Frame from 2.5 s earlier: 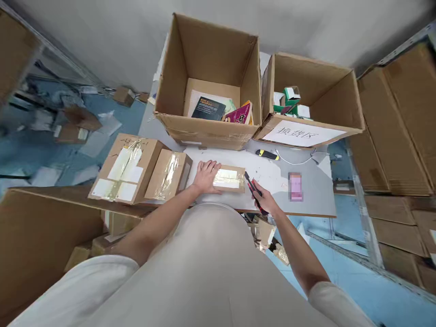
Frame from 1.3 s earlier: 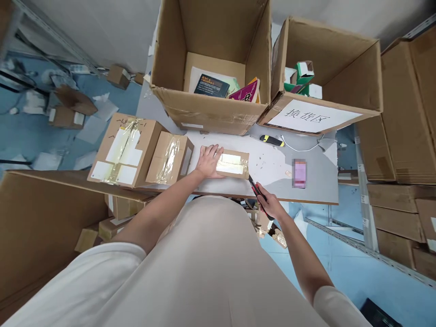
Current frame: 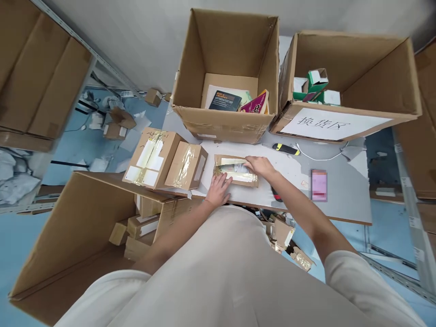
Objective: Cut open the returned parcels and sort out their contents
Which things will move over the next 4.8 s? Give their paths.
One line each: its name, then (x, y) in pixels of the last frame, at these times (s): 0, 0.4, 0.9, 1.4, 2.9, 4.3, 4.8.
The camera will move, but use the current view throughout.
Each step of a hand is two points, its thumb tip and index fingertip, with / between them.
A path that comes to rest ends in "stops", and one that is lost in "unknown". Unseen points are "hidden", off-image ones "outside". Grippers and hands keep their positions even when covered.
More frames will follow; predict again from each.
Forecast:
green and white product box: hidden (230, 168) (230, 168) (230, 168) (227, 168) (238, 169) (239, 170)
crumpled white paper: hidden hidden (239, 172) (239, 172) (238, 170) (225, 150) (225, 150)
left hand: (229, 194)/(232, 178) (228, 194)/(228, 175) (215, 179)/(220, 158) (222, 173)/(225, 173) (227, 187)/(214, 158) (228, 189)/(218, 157) (230, 198)/(227, 167)
right hand: (244, 165)/(245, 160) (252, 149)/(253, 143) (246, 184)/(245, 182) (248, 177)/(243, 174) (238, 179)/(236, 176) (248, 174)/(253, 156) (241, 177)/(239, 162)

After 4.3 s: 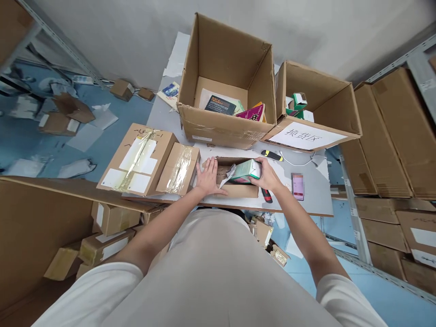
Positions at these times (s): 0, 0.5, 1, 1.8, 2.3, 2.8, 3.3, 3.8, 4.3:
small taped cardboard parcel with white label: (235, 178) (233, 177) (230, 160) (236, 154) stops
green and white product box: (245, 172) (244, 172) (274, 183) (241, 192) (241, 183) (240, 182) (241, 183) (243, 184) (242, 186)
left hand: (227, 192)/(216, 160) (230, 201)/(225, 170) (235, 187)/(228, 152) (237, 201)/(246, 181) (241, 201)/(236, 171) (242, 197)/(239, 168) (244, 193)/(238, 173) (233, 182)/(241, 169) (241, 199)/(241, 175)
right hand: (249, 177)/(253, 160) (241, 180)/(239, 165) (297, 186)/(294, 172) (247, 195)/(245, 182) (244, 189)/(241, 177) (243, 192)/(239, 175) (254, 178)/(258, 167) (242, 188)/(243, 181) (260, 192)/(252, 181)

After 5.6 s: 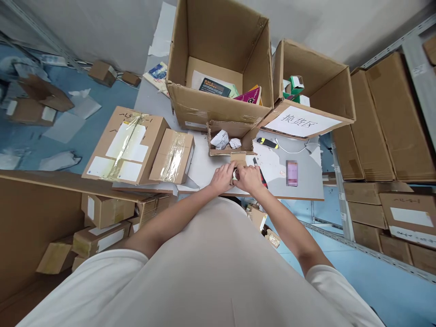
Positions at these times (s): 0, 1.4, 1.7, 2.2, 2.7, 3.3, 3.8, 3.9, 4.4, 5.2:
green and white product box: (236, 174) (242, 156) (242, 156) (242, 156) (242, 156) (237, 167) (234, 173) stops
light green bottle: (237, 174) (258, 151) (264, 147) (266, 148) (266, 152) (260, 151) (264, 167) (263, 169) (242, 172) hidden
left hand: (233, 182)/(235, 163) (244, 170)/(247, 164) (251, 175)/(243, 163) (255, 179)/(243, 160) (238, 173)/(247, 173) (237, 178)/(235, 161) (236, 183)/(235, 168) (236, 183)/(235, 168) (237, 182)/(236, 168) (235, 186)/(233, 172)
right hand: (237, 180)/(240, 172) (283, 123)/(273, 118) (297, 126)/(282, 114) (296, 124)/(284, 119) (308, 132)/(289, 122) (292, 138)/(285, 123) (283, 168)/(290, 158) (280, 173)/(286, 161) (240, 176)/(245, 169) (241, 185)/(240, 176)

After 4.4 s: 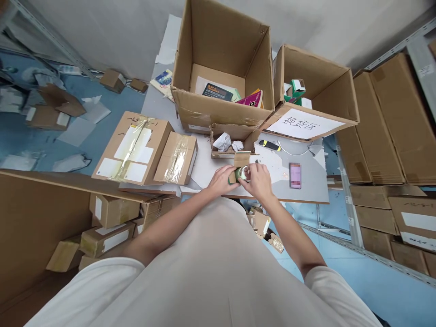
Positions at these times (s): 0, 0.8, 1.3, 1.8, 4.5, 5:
small taped cardboard parcel with white label: (232, 142) (232, 142) (232, 142) (232, 142) (232, 142) (236, 160)
green and white product box: (238, 174) (238, 177) (236, 177) (236, 178) (318, 108) (318, 108)
left hand: (239, 184)/(238, 169) (237, 187)/(235, 174) (237, 188)/(234, 164) (236, 189)/(236, 167) (218, 157)/(205, 143) (216, 173)/(212, 158)
right hand: (242, 178)/(247, 171) (243, 186)/(242, 177) (243, 179)/(238, 170) (235, 194)/(234, 179) (261, 157)/(261, 145) (246, 181)/(253, 170)

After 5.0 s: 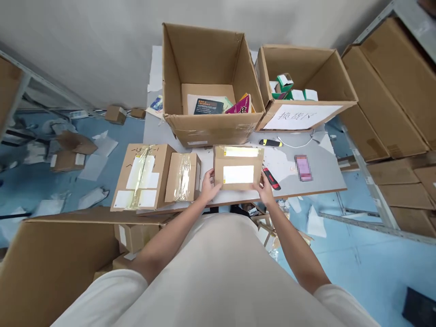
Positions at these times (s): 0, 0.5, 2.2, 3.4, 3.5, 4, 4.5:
red and black utility knife: (270, 178) (270, 178) (270, 178) (240, 166) (239, 165) (237, 165) (243, 165)
left hand: (221, 183)/(215, 169) (230, 188)/(221, 173) (222, 173)/(214, 170) (230, 185)/(229, 174) (230, 185)/(229, 174) (230, 187)/(229, 175) (226, 184)/(229, 175)
right hand: (252, 184)/(257, 172) (247, 189)/(265, 181) (252, 162)/(255, 149) (245, 169)/(229, 165) (242, 169)/(226, 167) (240, 169)/(226, 167) (245, 168)/(232, 168)

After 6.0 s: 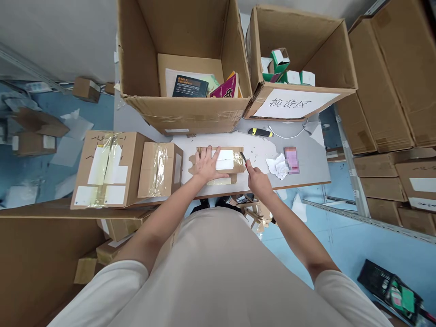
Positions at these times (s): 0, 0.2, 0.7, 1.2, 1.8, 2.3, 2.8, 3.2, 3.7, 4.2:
red and black utility knife: (245, 162) (245, 165) (246, 177) (238, 166) (240, 190) (250, 158) (241, 170) (241, 177) (258, 166) (257, 165)
left hand: (228, 173)/(219, 148) (228, 174)/(219, 149) (229, 175)/(219, 149) (211, 179)/(207, 166) (213, 155)/(208, 142) (217, 173)/(214, 151) (224, 179)/(215, 152) (225, 181)/(215, 152) (212, 172)/(197, 153) (207, 168)/(196, 157)
right hand: (252, 176)/(247, 161) (248, 179)/(244, 162) (254, 192)/(250, 175) (235, 166)/(237, 161) (241, 187)/(240, 186) (249, 167)/(250, 157) (245, 186)/(243, 168) (247, 195)/(243, 178) (258, 176)/(261, 167) (232, 166)/(229, 151)

